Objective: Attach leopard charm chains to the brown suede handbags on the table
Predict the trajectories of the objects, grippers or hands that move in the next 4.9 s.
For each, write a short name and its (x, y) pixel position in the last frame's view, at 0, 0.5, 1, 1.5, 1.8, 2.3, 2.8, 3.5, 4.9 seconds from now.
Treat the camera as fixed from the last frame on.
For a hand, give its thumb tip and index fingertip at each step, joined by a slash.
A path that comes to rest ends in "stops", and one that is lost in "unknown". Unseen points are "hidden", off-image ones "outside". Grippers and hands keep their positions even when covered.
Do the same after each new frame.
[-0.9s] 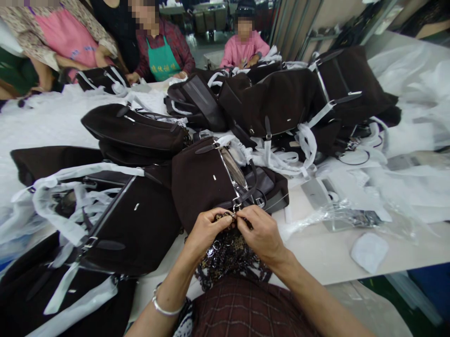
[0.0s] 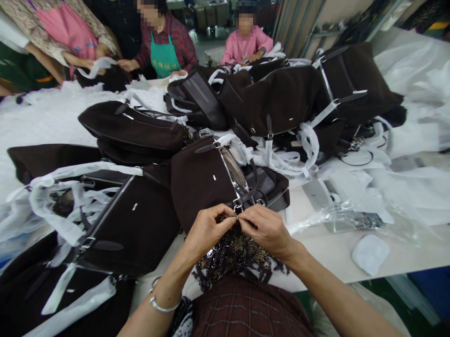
left hand: (234, 219)/(236, 220) (233, 218)/(236, 217) (232, 218)/(235, 217) (232, 219)/(236, 217) (230, 217)/(234, 217) (230, 217)/(233, 215) (228, 216)/(231, 221) (224, 223)/(227, 228) (225, 216)/(229, 219)
right hand: (243, 219)/(239, 222) (241, 223)/(237, 225) (240, 219)/(237, 224) (238, 218)/(235, 223) (236, 217)/(233, 222) (237, 216)/(233, 219) (237, 222)/(232, 223) (233, 226)/(229, 224) (237, 215)/(232, 214)

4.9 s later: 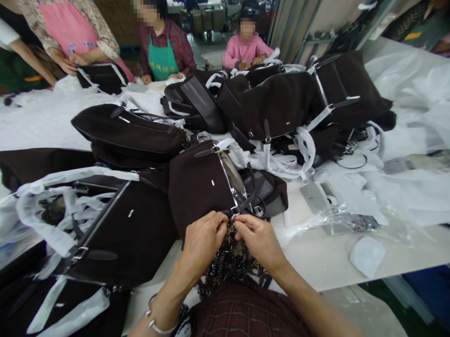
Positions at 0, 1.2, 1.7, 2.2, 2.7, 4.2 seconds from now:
leopard charm chain: (231, 227) (237, 229) (234, 226) (234, 222) (237, 219) (238, 218)
left hand: (224, 222)/(228, 225) (233, 221)/(239, 218) (227, 210)/(230, 217) (231, 212)/(231, 211) (234, 209)/(234, 212) (234, 208)/(232, 214)
right hand: (236, 222)/(231, 220) (243, 220)/(242, 223) (242, 219)/(243, 214) (241, 213)/(240, 206) (240, 209)/(237, 211) (241, 212)/(241, 212)

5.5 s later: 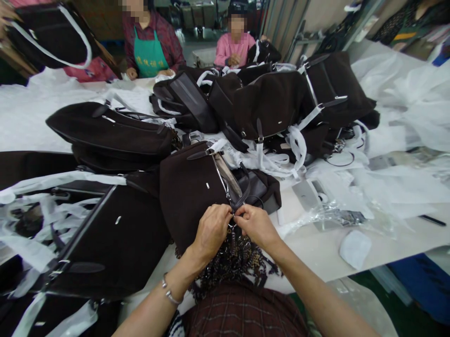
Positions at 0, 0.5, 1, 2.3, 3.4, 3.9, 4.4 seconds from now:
leopard charm chain: (233, 223) (246, 231) (245, 233) (244, 221) stops
left hand: (229, 214)/(230, 216) (244, 229)/(245, 227) (245, 228)/(250, 226) (241, 213)/(241, 215) (243, 214)/(247, 220) stops
right hand: (235, 216)/(235, 219) (246, 217)/(249, 225) (250, 224)/(251, 230) (252, 213)/(250, 205) (249, 215)/(246, 213) (247, 215)/(244, 214) (246, 217)/(244, 217)

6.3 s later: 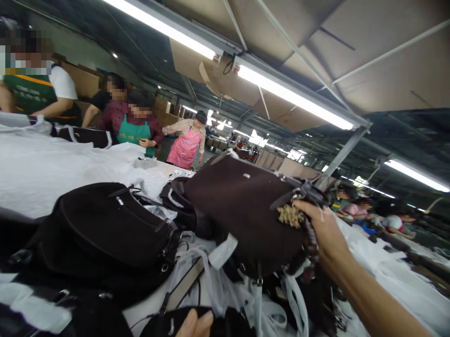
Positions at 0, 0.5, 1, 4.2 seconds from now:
brown suede handbag: (274, 271) (274, 271) (253, 235) outside

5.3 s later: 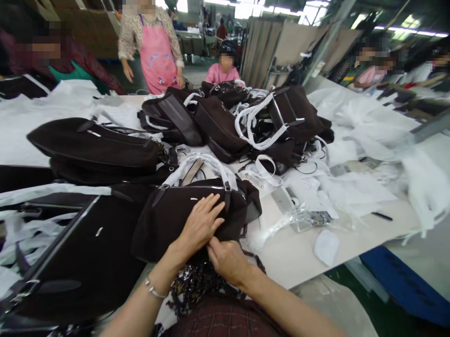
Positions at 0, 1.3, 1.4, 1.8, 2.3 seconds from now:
left hand: (220, 218)/(226, 202) (256, 266)/(256, 236) (262, 258)/(258, 235) (263, 241)/(262, 247) (256, 241)/(256, 247)
right hand: (209, 248)/(207, 244) (263, 245)/(259, 232) (263, 245)/(257, 230) (263, 239)/(259, 240) (259, 241)/(255, 242)

